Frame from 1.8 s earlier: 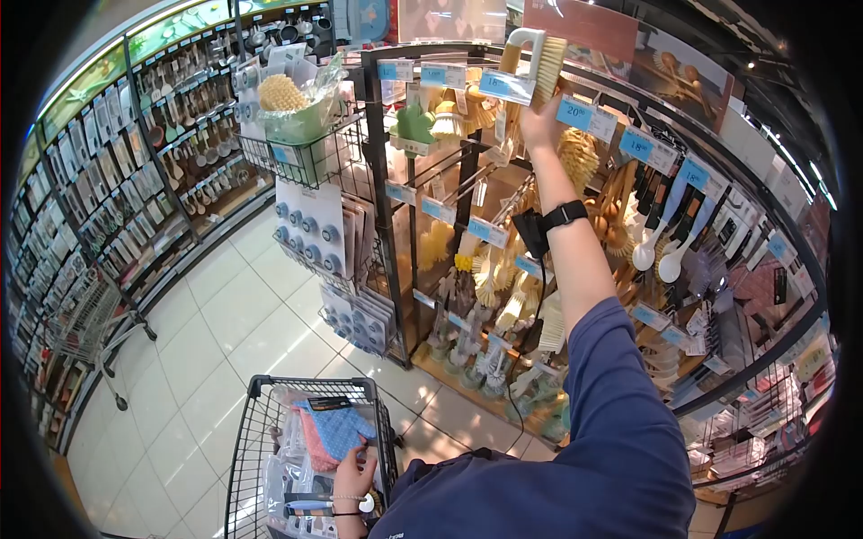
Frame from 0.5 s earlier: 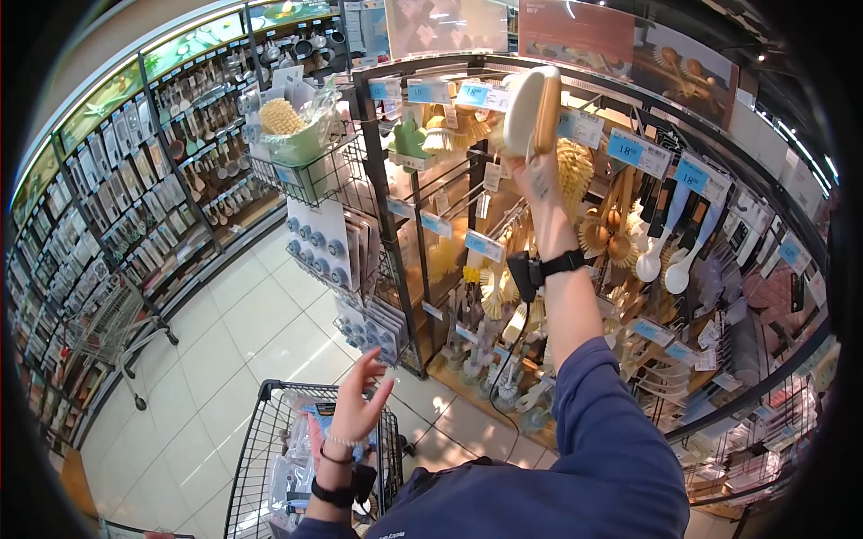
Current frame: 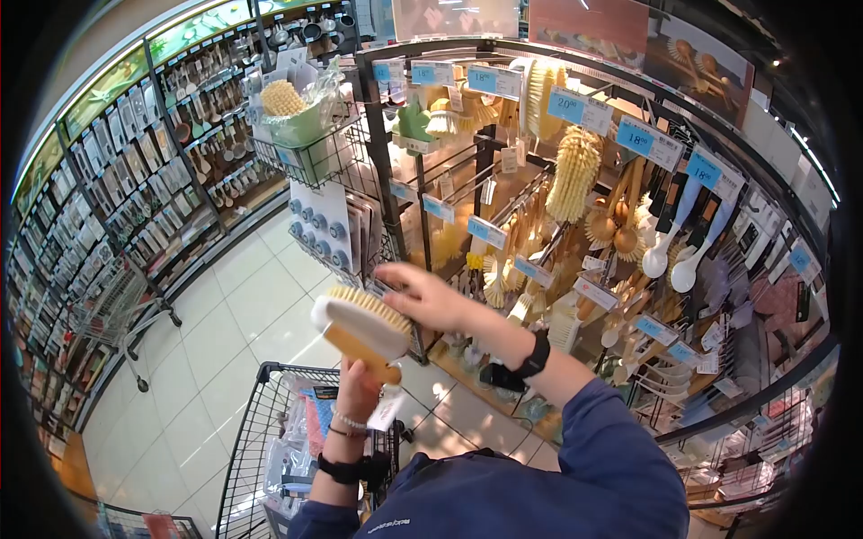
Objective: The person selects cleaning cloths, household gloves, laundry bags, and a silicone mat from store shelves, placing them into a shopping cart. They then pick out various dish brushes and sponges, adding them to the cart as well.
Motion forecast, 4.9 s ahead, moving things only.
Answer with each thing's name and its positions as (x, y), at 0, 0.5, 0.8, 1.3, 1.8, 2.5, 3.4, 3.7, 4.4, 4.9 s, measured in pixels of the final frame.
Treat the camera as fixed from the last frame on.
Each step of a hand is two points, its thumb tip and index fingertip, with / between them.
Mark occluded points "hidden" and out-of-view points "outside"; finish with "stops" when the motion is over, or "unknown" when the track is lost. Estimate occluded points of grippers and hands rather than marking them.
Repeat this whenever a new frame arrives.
white scrub brush with wooden handle: (360, 330) (300, 454) (293, 458) (278, 451) stops
small round wooden pot brush: (468, 116) (468, 116) (439, 113) (435, 117) (335, 362) (356, 385) stops
green leaf-shaped sponge pack: (413, 124) (413, 124) (413, 124) (413, 124) (413, 124) (413, 124) (410, 123) (395, 115) (311, 405) (295, 447)
left hand: (354, 359)/(366, 336) (292, 458)/(302, 452) (291, 473)/(289, 471) (310, 435)/(305, 428) (305, 403)/(304, 392) (314, 443)/(316, 437) (338, 424)/(336, 417) (348, 419)/(345, 412) (284, 422)/(296, 405) (274, 446)/(270, 450)
right hand: (388, 295)/(384, 262) (433, 102)/(484, 97) (434, 100)/(473, 96) (443, 93)/(437, 97) (313, 355)/(307, 341) (384, 177)/(411, 148) (404, 133)/(425, 120) (398, 125)/(405, 113) (277, 361)/(262, 345) (275, 94)/(289, 70)

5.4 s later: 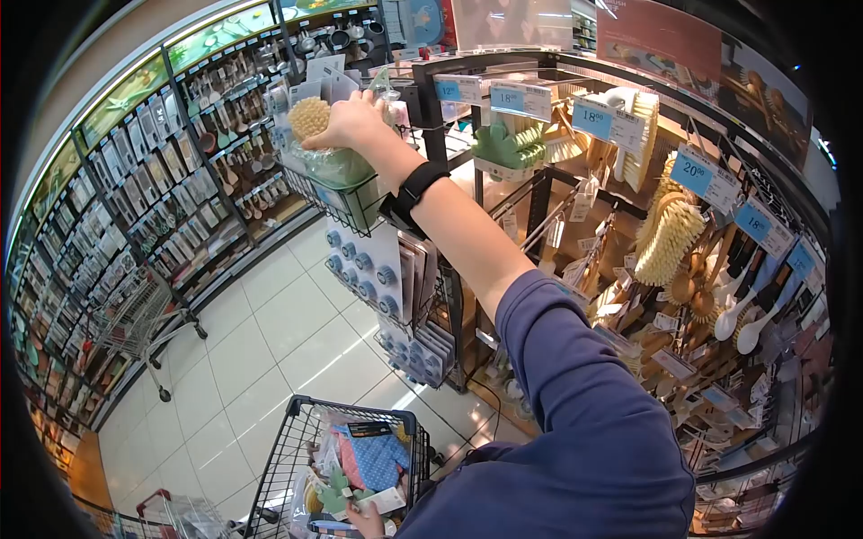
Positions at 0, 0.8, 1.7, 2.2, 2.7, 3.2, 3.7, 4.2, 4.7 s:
large curved yellow-bristled brush: (311, 119) (339, 98) (357, 96) (345, 101) hidden hidden hidden hidden hidden
left hand: (369, 502)/(344, 503) (389, 497)/(364, 490) (395, 506)/(374, 503) (407, 517)/(384, 510) (411, 523)/(388, 505) (412, 524)/(384, 497) (414, 526)/(395, 497) (403, 524)/(395, 496) (402, 518)/(394, 496)
right hand: (309, 148)/(343, 113) (348, 77)/(338, 82) (363, 89)/(363, 80) (362, 87)/(367, 68) (423, 374)/(423, 374) (532, 462)/(536, 449) (528, 460)/(532, 442) (513, 339)/(535, 315) (517, 278)/(538, 271)

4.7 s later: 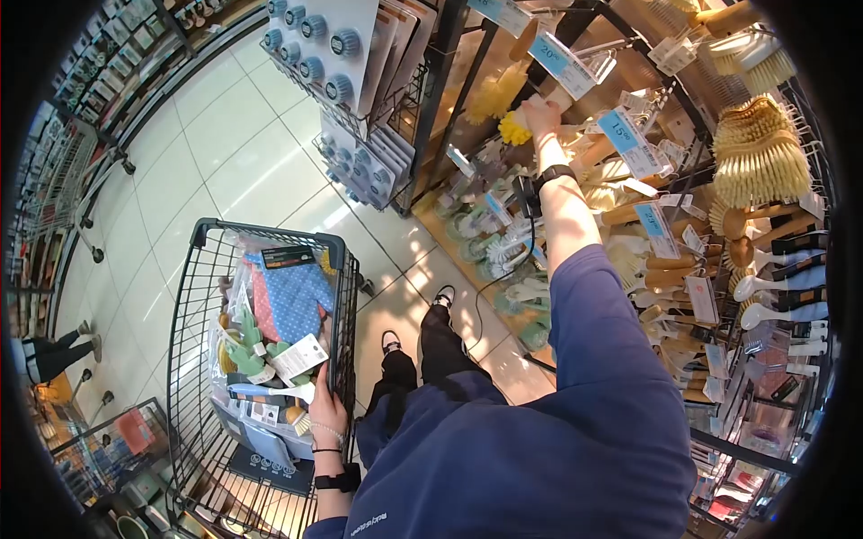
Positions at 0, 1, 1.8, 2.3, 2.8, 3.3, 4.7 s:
yellow sponge bottle brush: (515, 128) (370, 390) (304, 413) (209, 404) (215, 306) stops
bunch of wooden-handled cream scrub brushes: (616, 269) (616, 269) (616, 269) (616, 269) (616, 269) (590, 316) (218, 365)
left hand: (332, 395)/(322, 365) (375, 430)/(397, 385) (282, 426)/(279, 422) (201, 427)/(197, 416) (305, 391)/(290, 374) (311, 399)/(298, 382) (234, 354)/(218, 340)
right hand: (520, 99)/(547, 102) (390, 373)/(383, 350) (395, 383)/(388, 359) (444, 367)/(444, 342) (650, 269)/(679, 274) (636, 306)/(635, 302) (631, 340)/(659, 341)

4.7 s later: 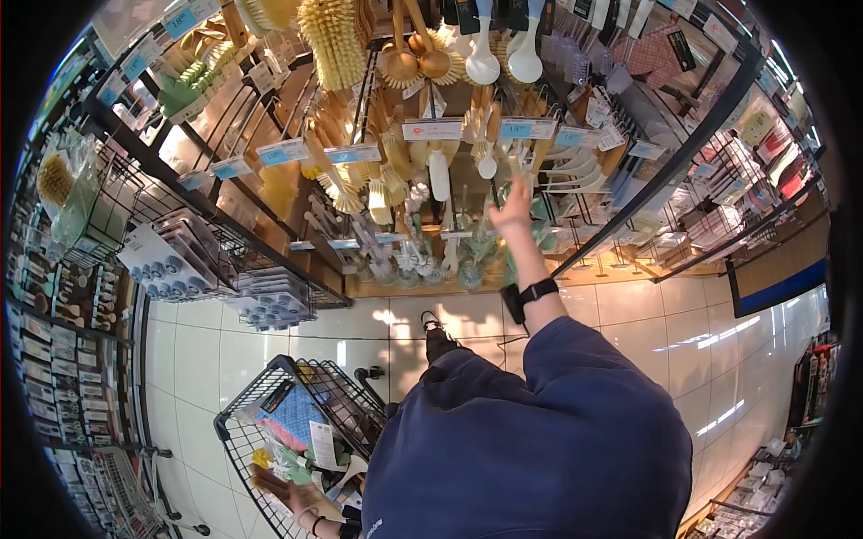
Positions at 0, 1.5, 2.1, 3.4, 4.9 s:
bunch of wooden-handled cream scrub brushes: (286, 490) (313, 487) stops
bunch of small wooden-handled brushes with dark tags: (515, 155) (414, 333) (323, 432) hidden hidden
bunch of white squeegees with wooden handles: (573, 168) (573, 168) (573, 168) (571, 163) (303, 502)
left hand: (289, 476)/(277, 477) (381, 399)/(351, 362) (360, 428)/(338, 409) (302, 435)/(284, 426) (294, 494)/(287, 493)
right hand: (491, 204)/(514, 176) (416, 360)/(406, 345) (358, 455)/(314, 425) (579, 149)/(586, 148) (328, 252)/(332, 223)

